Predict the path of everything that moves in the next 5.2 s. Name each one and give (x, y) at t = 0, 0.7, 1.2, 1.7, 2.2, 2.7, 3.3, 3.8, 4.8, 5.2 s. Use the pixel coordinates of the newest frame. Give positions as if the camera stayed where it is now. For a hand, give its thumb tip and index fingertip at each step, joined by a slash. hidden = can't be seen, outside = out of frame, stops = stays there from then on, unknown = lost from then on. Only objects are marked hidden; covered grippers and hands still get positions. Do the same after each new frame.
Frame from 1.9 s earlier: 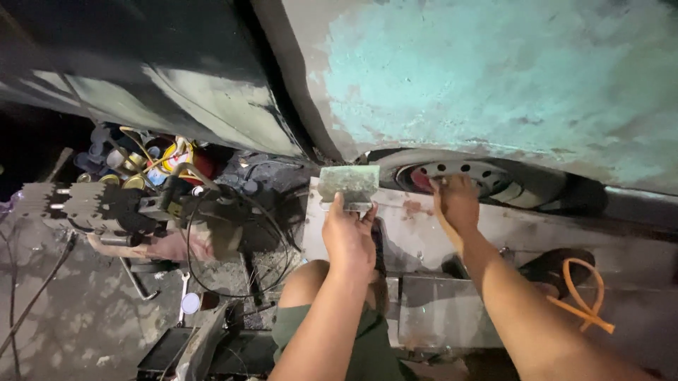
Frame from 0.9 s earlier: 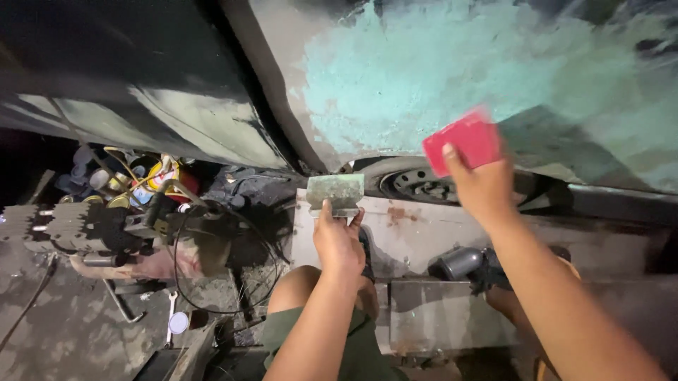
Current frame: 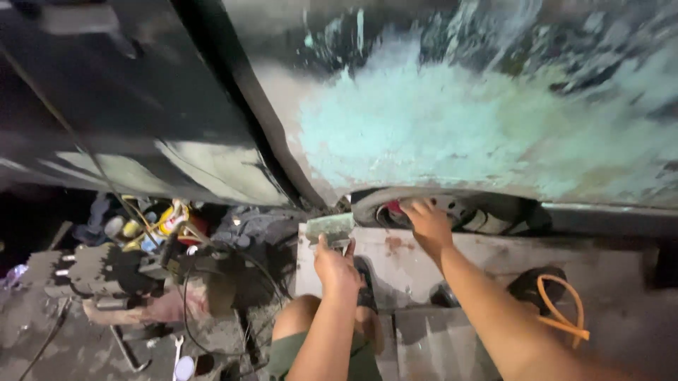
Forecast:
red plastic spreader: (398, 207) (458, 125) (590, 92) (531, 107) (473, 197) (596, 70) (549, 312) (521, 315) (539, 306) (525, 326)
metal putty scraper: (331, 230) (357, 231) (392, 94) (416, 84) (385, 207) (392, 77) (478, 293) (474, 304) (478, 323) (469, 322)
left hand: (321, 240)/(320, 251) (353, 236)/(356, 241) (378, 132)/(392, 98) (390, 119)/(431, 82) (385, 203)/(371, 203) (393, 99)/(372, 102) (460, 298)/(457, 328) (466, 314)/(454, 346) (461, 310)/(445, 336) (452, 305)/(432, 327)
right hand: (406, 213)/(404, 210) (465, 117)/(478, 118) (590, 96)/(559, 74) (512, 122)/(497, 99) (479, 192)/(485, 194) (612, 79)/(617, 77) (562, 305)/(554, 289) (529, 305)/(530, 298) (543, 309)/(541, 284) (530, 326)/(517, 296)

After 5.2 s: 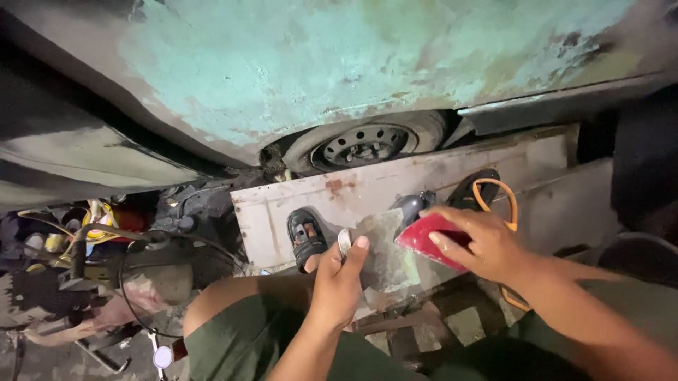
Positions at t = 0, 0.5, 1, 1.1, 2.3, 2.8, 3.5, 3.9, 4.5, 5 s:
red plastic spreader: (434, 239) (439, 255) (426, 261) (415, 269) (467, 321) (412, 235) (383, 232) (380, 240) (379, 248) (387, 254)
metal putty scraper: (381, 250) (347, 215) (382, 222) (390, 219) (425, 306) (468, 248) (473, 235) (463, 251) (445, 277) (449, 230)
left hand: (363, 239)/(347, 264) (322, 217)/(327, 222) (355, 234)/(365, 229) (374, 241)/(372, 235) (403, 273)/(423, 262) (378, 251)/(375, 237) (392, 255)/(380, 229) (377, 236)/(378, 220) (380, 240)/(377, 223) (383, 246)/(383, 232)
right hand: (438, 238)/(426, 212) (445, 256)/(434, 227) (441, 245)/(420, 234) (425, 248)/(408, 240) (439, 304)/(423, 290) (480, 260)/(477, 237) (477, 217)/(460, 206) (465, 244)/(460, 223) (444, 272)/(446, 257) (454, 223)/(454, 208)

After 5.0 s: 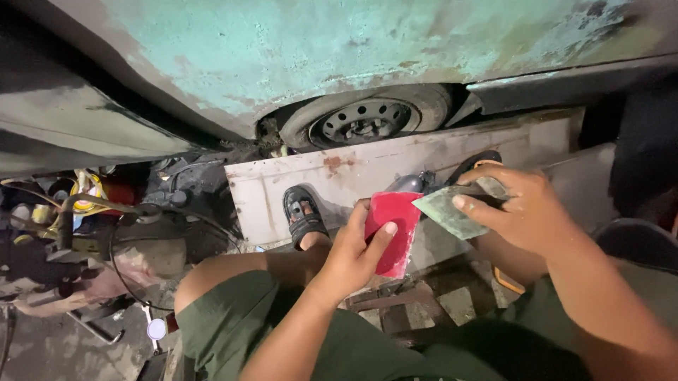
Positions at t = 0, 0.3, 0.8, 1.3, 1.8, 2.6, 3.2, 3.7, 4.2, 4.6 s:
red plastic spreader: (393, 233) (383, 233) (391, 228) (386, 227) (374, 219) (369, 223) (388, 217) (415, 228) (409, 237) (374, 217)
metal putty scraper: (458, 210) (442, 227) (429, 253) (438, 242) (432, 265) (430, 233) (442, 237) (464, 207) (443, 229) (463, 230)
left hand: (390, 224)/(389, 210) (384, 221)/(385, 204) (391, 223)/(387, 208) (385, 221)/(381, 209) (367, 210)/(369, 202) (360, 208)/(363, 202) (385, 233)/(373, 222) (414, 249)/(405, 227) (396, 225)/(402, 217) (362, 218)/(360, 225)
right hand: (463, 202)/(464, 187) (442, 224)/(446, 205) (432, 266)/(438, 252) (435, 240)/(444, 224) (434, 255)/(442, 237) (444, 259)/(426, 246) (452, 274)/(449, 236) (472, 239)/(479, 204) (467, 256)/(467, 244) (478, 249)/(475, 233)

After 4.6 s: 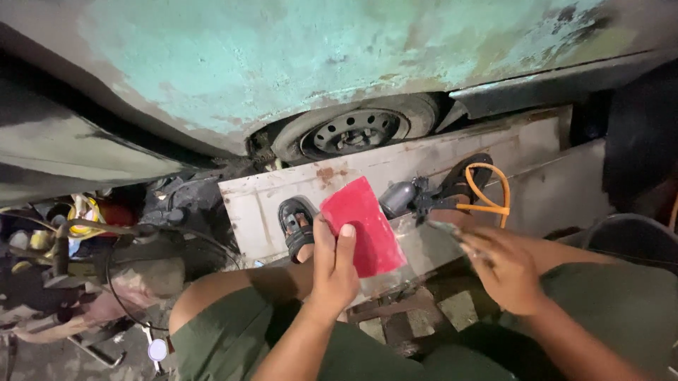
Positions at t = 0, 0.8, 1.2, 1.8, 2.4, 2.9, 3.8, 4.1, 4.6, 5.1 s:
red plastic spreader: (362, 228) (399, 244) (358, 213) (361, 208) (361, 206) (363, 209) (372, 226) (356, 220) (408, 258) (401, 246)
metal putty scraper: (453, 235) (537, 143) (533, 102) (557, 83) (537, 85) (505, 130) (409, 219) (426, 229) (507, 183) (425, 222)
left hand: (349, 229)/(349, 236) (394, 247)/(387, 239) (347, 206)/(328, 204) (347, 202)/(344, 202) (349, 198)/(337, 198) (349, 203)/(352, 200) (356, 219)/(351, 225) (351, 218)/(347, 215) (405, 253)/(399, 241) (388, 234)/(392, 227)
right hand: (469, 253)/(466, 238) (556, 149)/(560, 155) (546, 106)/(544, 99) (569, 72)/(565, 78) (549, 79)/(548, 87) (515, 139)/(517, 136) (430, 244)/(410, 226) (431, 231)/(431, 228) (520, 193)/(512, 179) (463, 252)/(443, 229)

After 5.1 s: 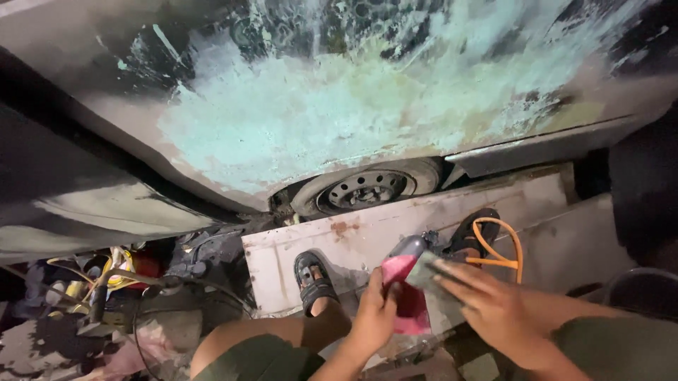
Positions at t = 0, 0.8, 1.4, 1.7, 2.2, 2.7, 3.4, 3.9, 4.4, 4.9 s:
red plastic spreader: (405, 293) (377, 269) (407, 279) (376, 267) (377, 273) (387, 279) (400, 293) (389, 295) (400, 291) (403, 291)
metal putty scraper: (426, 271) (423, 276) (470, 238) (472, 272) (454, 281) (468, 298) (461, 286) (434, 306) (423, 335) (429, 323)
left hand: (392, 282)/(396, 276) (375, 278)/(365, 264) (388, 288)/(397, 277) (377, 275)/(389, 273) (385, 288)/(395, 281) (389, 292)/(396, 292) (381, 304)/(386, 290) (373, 311)/(365, 318) (370, 305)/(377, 309) (378, 303)/(393, 289)
right hand: (464, 299)/(441, 276) (431, 282)/(431, 283) (480, 248)/(479, 230) (483, 267)/(490, 236) (459, 274)/(469, 245) (477, 289)/(479, 261) (471, 281)/(474, 249) (442, 302)/(449, 272) (432, 329)/(433, 298) (438, 314)/(439, 285)

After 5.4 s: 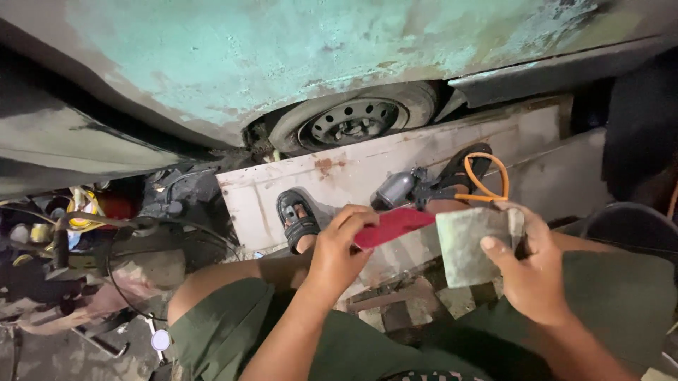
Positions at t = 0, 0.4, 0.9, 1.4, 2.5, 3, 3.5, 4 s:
red plastic spreader: (394, 226) (404, 234) (410, 246) (418, 240) (411, 231) (407, 231) (404, 235) (398, 234)
metal putty scraper: (475, 244) (473, 227) (458, 229) (490, 219) (488, 212) (482, 211) (467, 218) (453, 225)
left hand: (370, 239)/(378, 223) (401, 243)/(401, 235) (416, 253)/(414, 264) (403, 246)/(415, 249) (392, 234)/(408, 223) (393, 239)/(405, 220) (394, 244)/(406, 230) (394, 243)/(404, 241)
right hand: (485, 244)/(494, 212) (484, 226)/(495, 196) (467, 227)/(481, 204) (500, 218)/(510, 192) (499, 210)/(515, 185) (493, 208)/(506, 181) (476, 214)/(494, 190) (461, 219)/(478, 192)

